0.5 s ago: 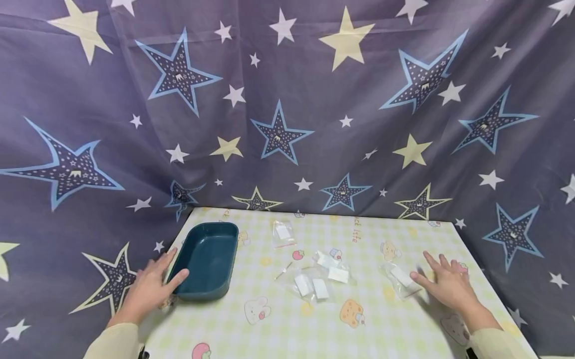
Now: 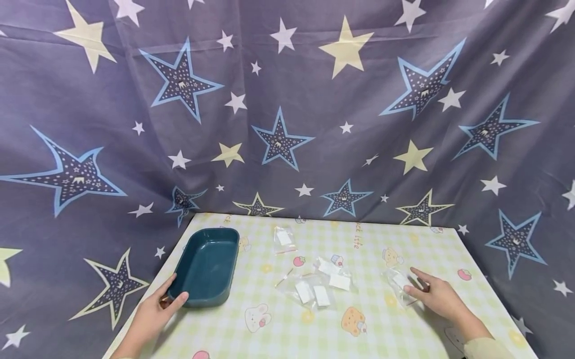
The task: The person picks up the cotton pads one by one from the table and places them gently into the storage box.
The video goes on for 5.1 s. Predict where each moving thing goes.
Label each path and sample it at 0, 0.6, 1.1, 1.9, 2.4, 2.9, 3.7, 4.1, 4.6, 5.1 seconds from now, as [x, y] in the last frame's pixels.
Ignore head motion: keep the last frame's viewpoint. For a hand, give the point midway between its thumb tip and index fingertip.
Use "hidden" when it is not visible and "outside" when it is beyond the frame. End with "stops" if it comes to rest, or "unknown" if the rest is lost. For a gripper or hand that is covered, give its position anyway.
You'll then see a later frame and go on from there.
dark teal storage box: [208, 265] [212, 264] [224, 259] [232, 257] stops
left hand: [177, 280] [183, 280] [197, 276] [203, 272] stops
right hand: [399, 276] [394, 287] [394, 288] [394, 286] [394, 284] [391, 283] [394, 274] [397, 271] stops

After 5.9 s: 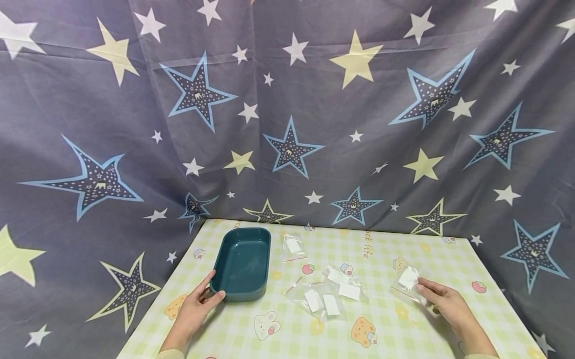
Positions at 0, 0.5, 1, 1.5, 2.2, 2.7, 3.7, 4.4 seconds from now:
cotton pad in clear bag: [408, 278] [400, 270] [390, 260] [376, 251] [357, 243] [337, 236] [290, 240] [260, 255]
right hand: [408, 279] [400, 273] [391, 264] [377, 255] [358, 247] [338, 241] [291, 244] [260, 261]

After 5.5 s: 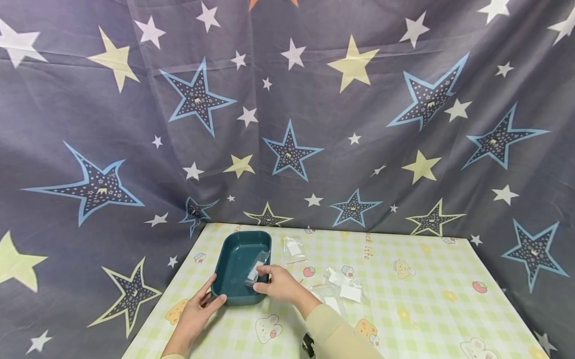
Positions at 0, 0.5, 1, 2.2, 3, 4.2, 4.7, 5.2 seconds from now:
cotton pad in clear bag: [350, 293] [350, 293] [350, 293] [350, 291] [352, 289] [358, 286] [351, 271] [336, 254]
right hand: [249, 276] [248, 278] [277, 267] [348, 285] [350, 286] [355, 275] [350, 263] [337, 247]

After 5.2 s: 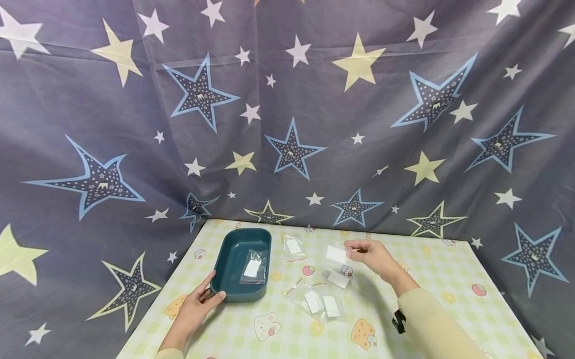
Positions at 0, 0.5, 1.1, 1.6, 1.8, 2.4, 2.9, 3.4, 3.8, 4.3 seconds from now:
cotton pad in clear bag: [337, 254] [312, 243] [272, 240] [251, 251] [248, 255] [243, 263] [245, 270] [246, 275] stops
right hand: [338, 247] [314, 237] [275, 236] [254, 246] [252, 251] [246, 261] [246, 264] [247, 262] [254, 260] [289, 255]

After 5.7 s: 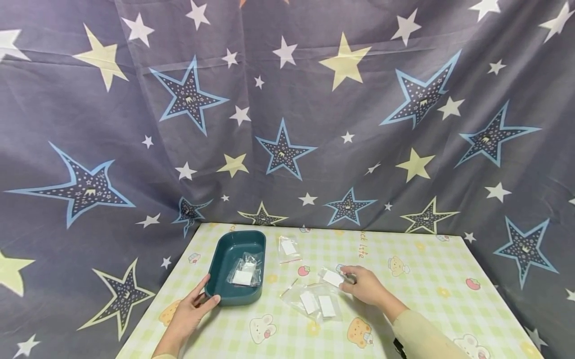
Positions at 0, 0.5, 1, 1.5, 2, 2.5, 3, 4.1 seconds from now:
cotton pad in clear bag: [333, 279] [331, 278] [332, 278] [338, 279] [340, 266] [335, 259] [319, 248] [251, 271]
right hand: [332, 275] [327, 275] [328, 274] [333, 272] [338, 261] [332, 253] [316, 243] [250, 263]

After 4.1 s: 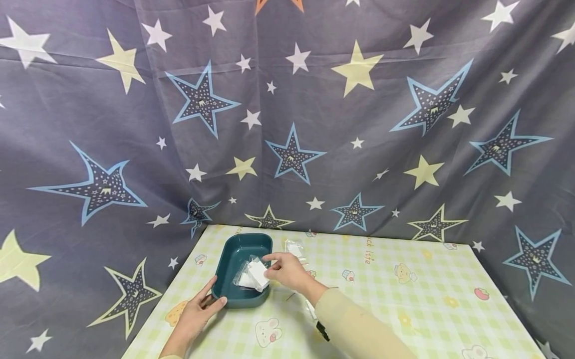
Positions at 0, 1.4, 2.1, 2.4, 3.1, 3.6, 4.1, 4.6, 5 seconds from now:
cotton pad in clear bag: [258, 273] [241, 284] stops
cotton pad in clear bag: [333, 311] [333, 311] [333, 311] [333, 311] [333, 311] [333, 315] [337, 284] [338, 265] [337, 263]
right hand: [257, 265] [309, 262] [332, 286] [326, 288] [323, 296] [329, 292] [340, 271] [344, 259] [339, 258]

